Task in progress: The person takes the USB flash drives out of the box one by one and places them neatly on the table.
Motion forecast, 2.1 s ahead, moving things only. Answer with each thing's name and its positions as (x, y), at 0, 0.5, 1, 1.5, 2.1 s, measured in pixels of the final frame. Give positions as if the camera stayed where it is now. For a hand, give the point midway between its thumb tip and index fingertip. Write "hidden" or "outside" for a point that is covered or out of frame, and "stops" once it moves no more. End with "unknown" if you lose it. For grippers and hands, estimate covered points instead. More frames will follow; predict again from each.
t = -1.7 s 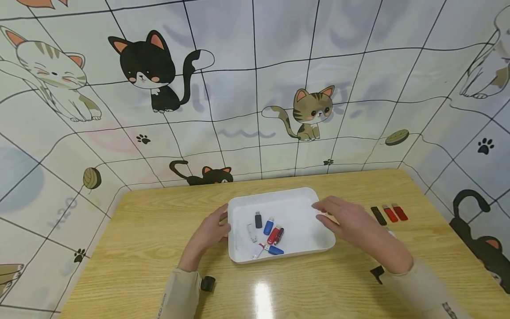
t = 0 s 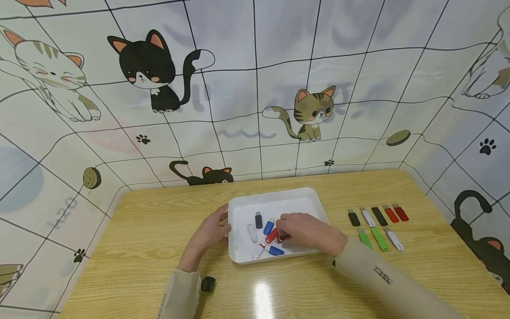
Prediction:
dark maroon USB flash drive: (279, 237) (278, 237) (279, 237) (289, 228) (314, 219)
right hand: (286, 242) (283, 242) (284, 241) (289, 233) (313, 224)

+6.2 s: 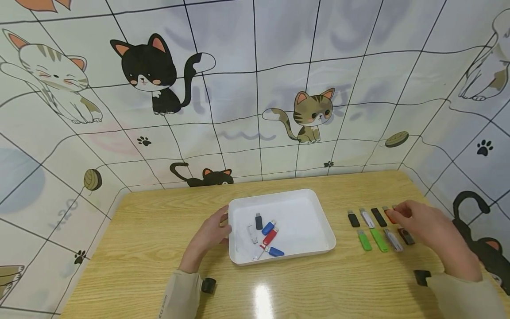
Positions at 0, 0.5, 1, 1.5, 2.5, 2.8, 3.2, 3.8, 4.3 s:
blue USB flash drive: (275, 252) (275, 252) (275, 252) (275, 252) (272, 251) (275, 249) (276, 244) (277, 242) (281, 238)
right hand: (397, 211) (345, 215) (305, 225) (288, 235) (276, 252) (277, 251) (279, 249) (283, 248) (284, 243)

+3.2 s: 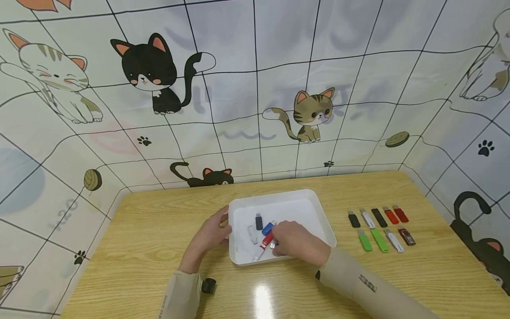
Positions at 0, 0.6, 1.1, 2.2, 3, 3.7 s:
blue USB flash drive: (276, 245) (277, 242) (281, 238) (313, 220) (359, 213) (406, 216)
right hand: (279, 250) (283, 248) (284, 243) (313, 225) (357, 217) (407, 217)

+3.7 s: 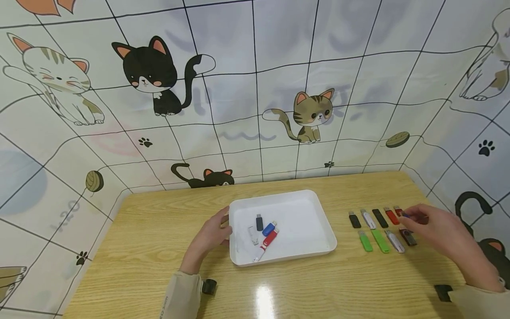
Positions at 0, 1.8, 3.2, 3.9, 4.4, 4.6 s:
blue USB flash drive: (406, 216) (423, 236) stops

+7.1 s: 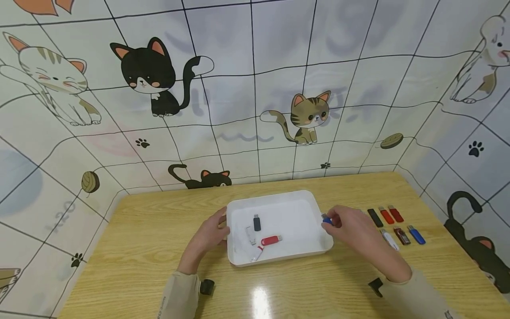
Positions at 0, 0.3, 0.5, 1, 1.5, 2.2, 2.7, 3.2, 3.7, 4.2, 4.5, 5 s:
blue USB flash drive: (328, 220) (349, 229) (359, 237) (371, 256) (369, 262) (370, 265) stops
red USB flash drive: (271, 240) (271, 240) (271, 240) (271, 240) (271, 240) (271, 240) (267, 241) (273, 237) (278, 233) stops
right hand: (329, 225) (350, 234) (360, 241) (373, 260) (370, 265) (305, 235) (271, 241) (282, 242) (284, 238) stops

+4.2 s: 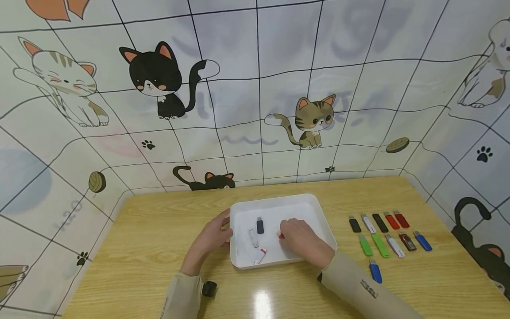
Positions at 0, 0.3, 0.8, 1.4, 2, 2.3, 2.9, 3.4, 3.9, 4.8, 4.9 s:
red USB flash drive: (281, 237) (281, 236) (282, 234) (297, 228) (324, 224) (349, 228) (389, 256) (397, 272) (395, 273) hidden hidden
right hand: (287, 239) (288, 240) (289, 239) (299, 234) (325, 230) (350, 233) (389, 257) (399, 276) (397, 277) (307, 226) (297, 223)

